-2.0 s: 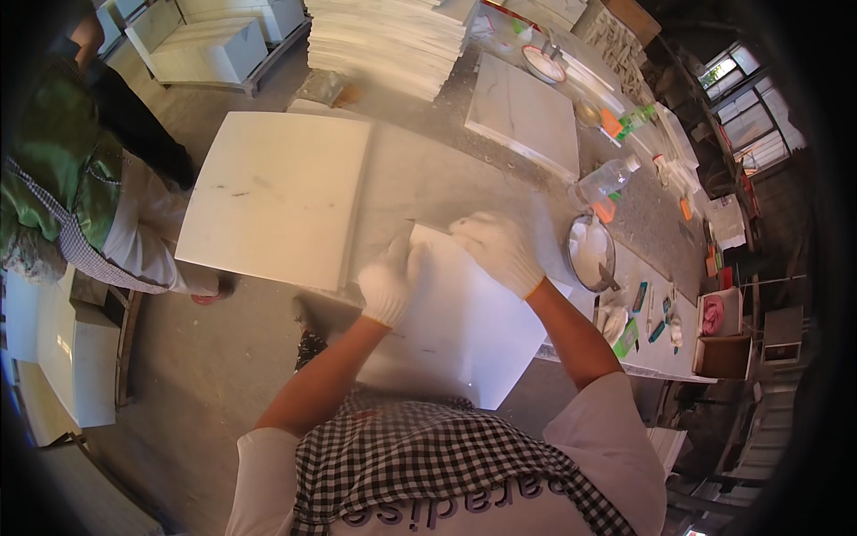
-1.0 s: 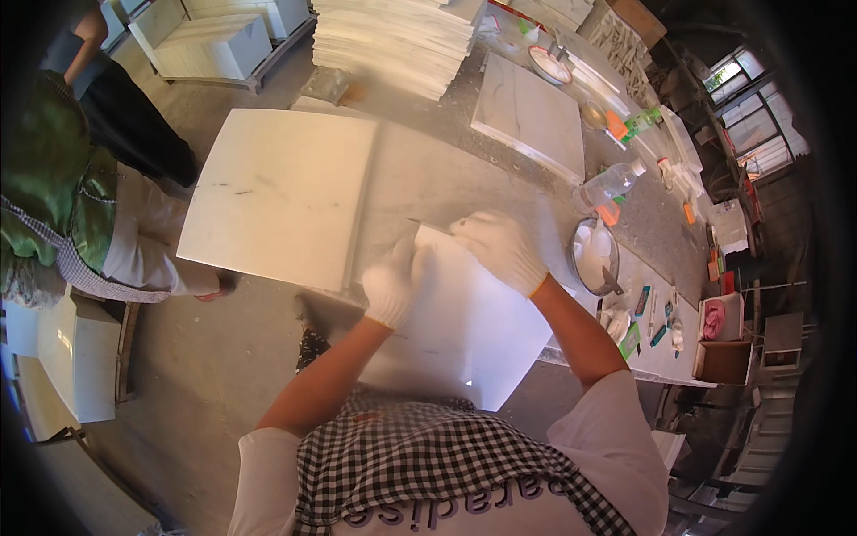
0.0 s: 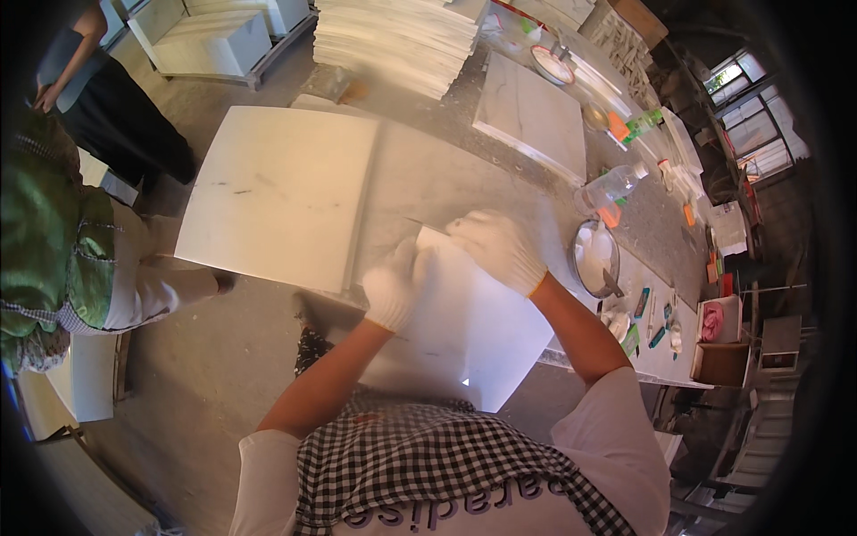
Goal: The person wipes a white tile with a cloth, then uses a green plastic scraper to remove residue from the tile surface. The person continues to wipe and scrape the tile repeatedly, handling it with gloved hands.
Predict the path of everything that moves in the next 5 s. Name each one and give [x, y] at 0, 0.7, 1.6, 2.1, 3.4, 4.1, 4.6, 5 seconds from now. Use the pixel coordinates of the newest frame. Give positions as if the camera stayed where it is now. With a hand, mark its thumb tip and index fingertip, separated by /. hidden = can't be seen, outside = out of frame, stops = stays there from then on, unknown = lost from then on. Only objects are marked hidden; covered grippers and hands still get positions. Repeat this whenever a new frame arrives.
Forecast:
white marble tile: [453, 324] [452, 326] [456, 325] [454, 324] [454, 323] [471, 327] [466, 322] [462, 319]
thin metal blade: [430, 225] [439, 231] [429, 228] [432, 231] hidden [561, 240] [578, 272] [588, 294]
left hand: [426, 252]/[412, 252] [428, 253]/[412, 255] [424, 253]/[410, 259] [424, 255]/[409, 258] [422, 257]/[410, 251] [413, 255]/[407, 251] [411, 245]/[403, 244] [411, 240]/[404, 240]
right hand: [459, 245]/[455, 236] [468, 243]/[466, 238] [462, 244]/[459, 236] [465, 248]/[461, 240] [449, 248]/[452, 245] [576, 262]/[576, 255] [610, 279]/[607, 281] [596, 279]/[596, 275]

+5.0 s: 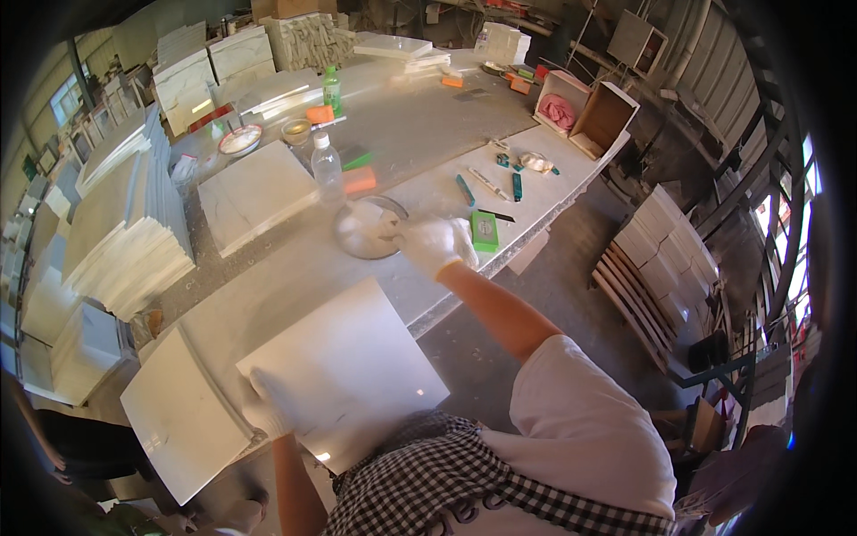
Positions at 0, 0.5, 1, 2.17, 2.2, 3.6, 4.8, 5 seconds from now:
white marble tile: [344, 373] [354, 350] [347, 370] [339, 391] [339, 390] [340, 379] [338, 389] [343, 384]
green sanding block: [485, 230] [463, 207] [440, 184] [245, 351] [250, 347] [284, 316] [240, 351] [266, 334]
thin metal blade: [400, 252] [436, 250] stops
left hand: [253, 371]/[257, 372] [279, 352]/[270, 346] [273, 357]/[273, 367] [277, 366]/[276, 378] stops
right hand: [395, 235]/[396, 230] [442, 204]/[436, 192] [447, 204]/[443, 180] [245, 353]/[233, 347] [250, 349]/[239, 342] [285, 323]/[268, 313] [260, 356]/[232, 345] [271, 343]/[249, 331]

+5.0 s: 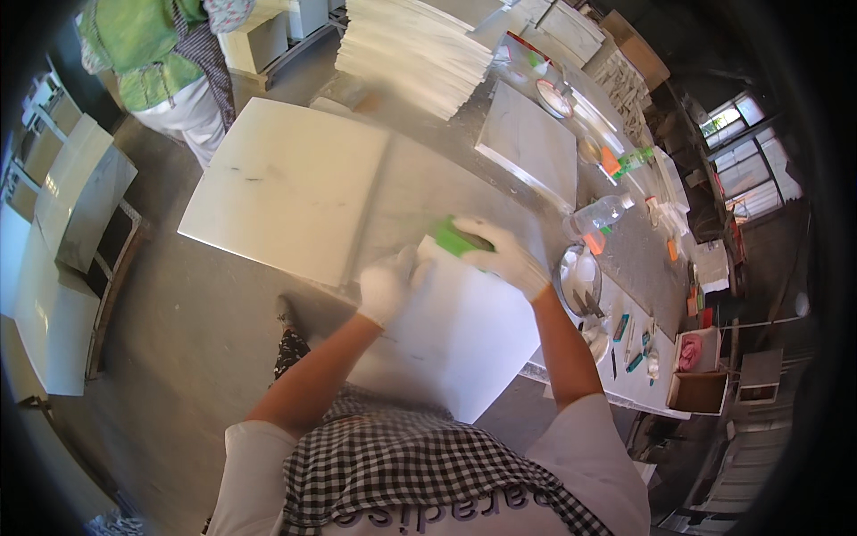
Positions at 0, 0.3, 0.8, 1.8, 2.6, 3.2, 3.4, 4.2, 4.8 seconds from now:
green sanding block: [458, 240] [424, 220] [436, 228] [460, 243] [420, 219] [445, 202] [467, 215] [523, 241] [523, 241]
right hand: [459, 253]/[450, 220] [440, 247]/[428, 208] [450, 252]/[441, 214] [462, 251]/[447, 225] [438, 246]/[426, 209] [448, 217]/[443, 189] [461, 229]/[469, 200] [420, 209]/[423, 194] [448, 243]/[451, 231]

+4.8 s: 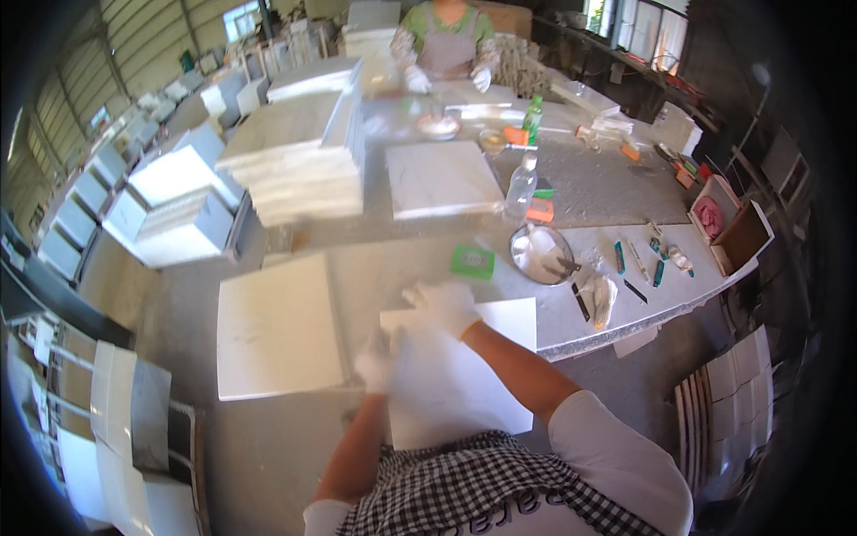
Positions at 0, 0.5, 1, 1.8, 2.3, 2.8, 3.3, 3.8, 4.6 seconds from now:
left hand: [399, 331]/[384, 339] [393, 329]/[382, 339] [415, 329]/[402, 337] [417, 331]/[405, 342] [416, 328]/[402, 341] stops
right hand: [414, 305]/[412, 294] [408, 309]/[417, 309] [432, 298]/[443, 301] [449, 283]/[459, 251] [454, 277]/[462, 248] unknown

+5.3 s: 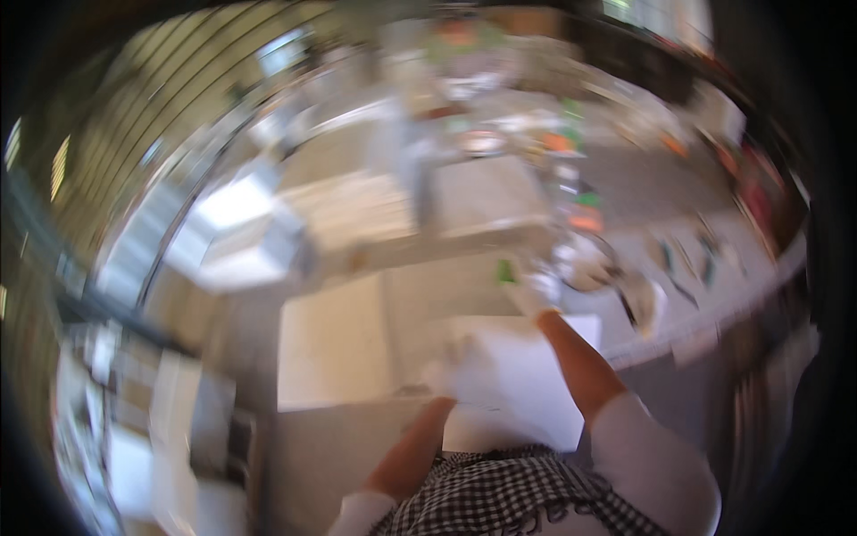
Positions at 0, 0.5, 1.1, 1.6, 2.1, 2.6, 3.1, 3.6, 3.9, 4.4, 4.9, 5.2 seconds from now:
green sanding block: [514, 273] [523, 261] [522, 271] [514, 269] [515, 263] [517, 270] [457, 302] [454, 301] [477, 301] [461, 299] [456, 302] [481, 304]
left hand: [473, 350]/[456, 340] [475, 328]/[469, 335] [480, 336]/[471, 346] [470, 337]/[459, 354] [472, 337]/[461, 349] stops
right hand: [503, 283]/[515, 255] [527, 267]/[526, 238] [519, 280]/[526, 253] [502, 278]/[509, 254] [497, 279]/[503, 248] [523, 285]/[518, 253] [477, 312]/[461, 293] [478, 309]/[466, 291] [490, 311]/[476, 292] [483, 310]/[470, 290] [476, 309]/[462, 292] [490, 307]/[478, 294]

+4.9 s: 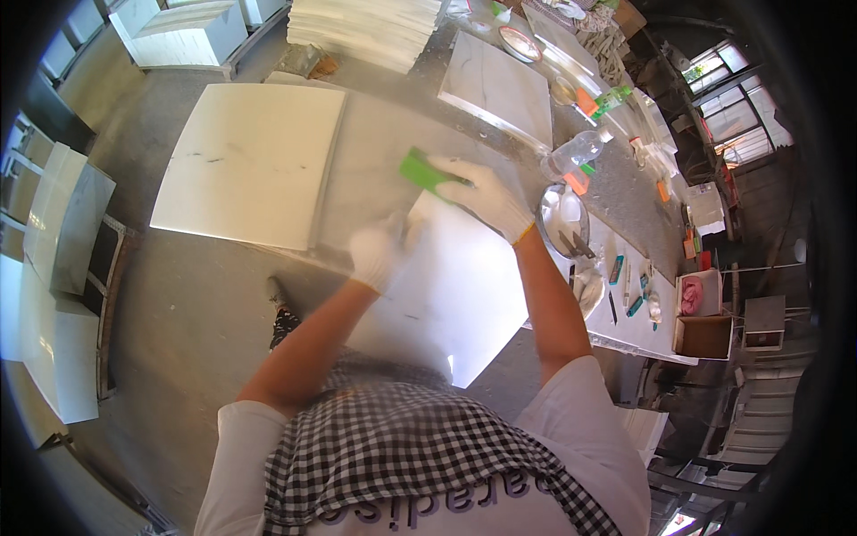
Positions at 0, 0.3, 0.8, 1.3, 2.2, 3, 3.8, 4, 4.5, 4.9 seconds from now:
white marble tile: [439, 291] [442, 290] [443, 290] [443, 291] [446, 292] [435, 285] [432, 286] [424, 280] [445, 290] [440, 292]
green sanding block: [427, 174] [454, 193] [435, 179] [425, 174] [443, 168] stops
left hand: [420, 224]/[400, 230] [423, 228]/[401, 231] [422, 227]/[402, 227] [422, 224]/[401, 229] [422, 222]/[402, 227] [376, 182]/[368, 187] [431, 262]/[447, 223] [381, 182]/[365, 145] [417, 216]/[395, 205] [419, 225]/[403, 223]
right hand: [449, 196]/[440, 168] [468, 204]/[454, 180] [455, 194]/[443, 172] [448, 201]/[438, 168] [482, 205]/[495, 182] [466, 359]/[468, 347] [465, 360]/[454, 349] [465, 360]/[452, 349] [504, 335]/[534, 320] [450, 180]/[464, 150]

